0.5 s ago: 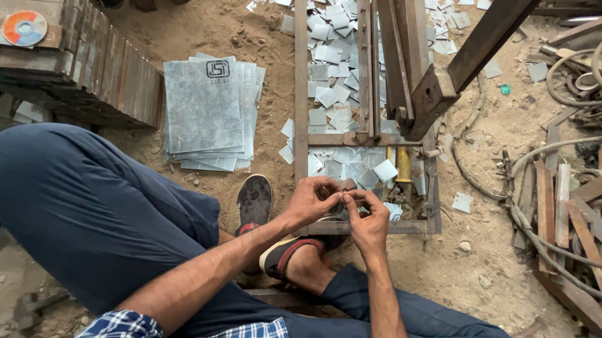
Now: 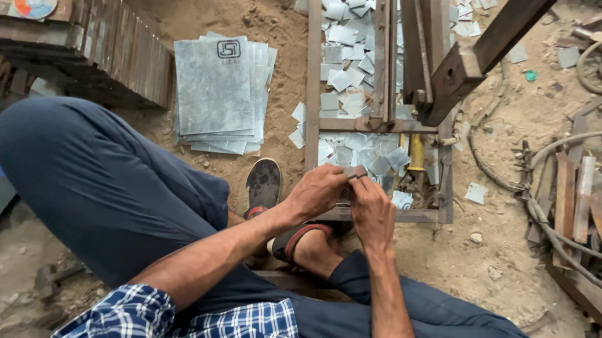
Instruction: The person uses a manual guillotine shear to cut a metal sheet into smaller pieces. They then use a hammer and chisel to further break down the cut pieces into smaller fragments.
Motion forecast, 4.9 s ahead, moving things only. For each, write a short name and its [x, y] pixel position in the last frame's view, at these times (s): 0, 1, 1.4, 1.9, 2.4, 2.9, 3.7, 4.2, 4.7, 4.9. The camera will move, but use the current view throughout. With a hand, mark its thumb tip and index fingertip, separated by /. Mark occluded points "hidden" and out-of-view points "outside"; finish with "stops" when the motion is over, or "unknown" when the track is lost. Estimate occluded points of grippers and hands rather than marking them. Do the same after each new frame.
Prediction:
left hand: [339, 187]/[342, 184] [355, 179]/[357, 180] [342, 167]/[344, 167] [348, 184]/[346, 185] [350, 191]/[352, 192] [350, 188]/[346, 187] [347, 181]/[343, 181] [352, 181]/[350, 179] [351, 184]/[349, 179] [347, 186]/[349, 180]
right hand: [352, 188]/[353, 183] [363, 179]/[361, 178] [403, 179]/[398, 181] [444, 195]/[457, 186] [358, 192]/[358, 183] [358, 191]/[359, 186] [382, 183]/[381, 174] [355, 185]/[358, 183] stops

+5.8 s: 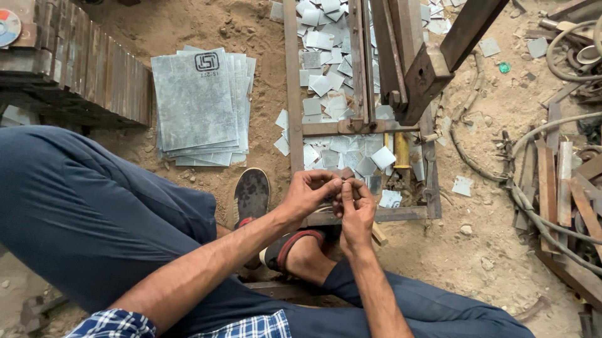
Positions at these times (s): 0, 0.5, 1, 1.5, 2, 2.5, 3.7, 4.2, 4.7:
right hand: [346, 185]/[343, 184] [348, 186]/[344, 183] [354, 189]/[349, 186] [475, 197]/[463, 203] [352, 187]/[353, 177] [345, 188]/[345, 181] [356, 189]/[351, 195] [342, 189]/[345, 182] [345, 186]/[348, 184]

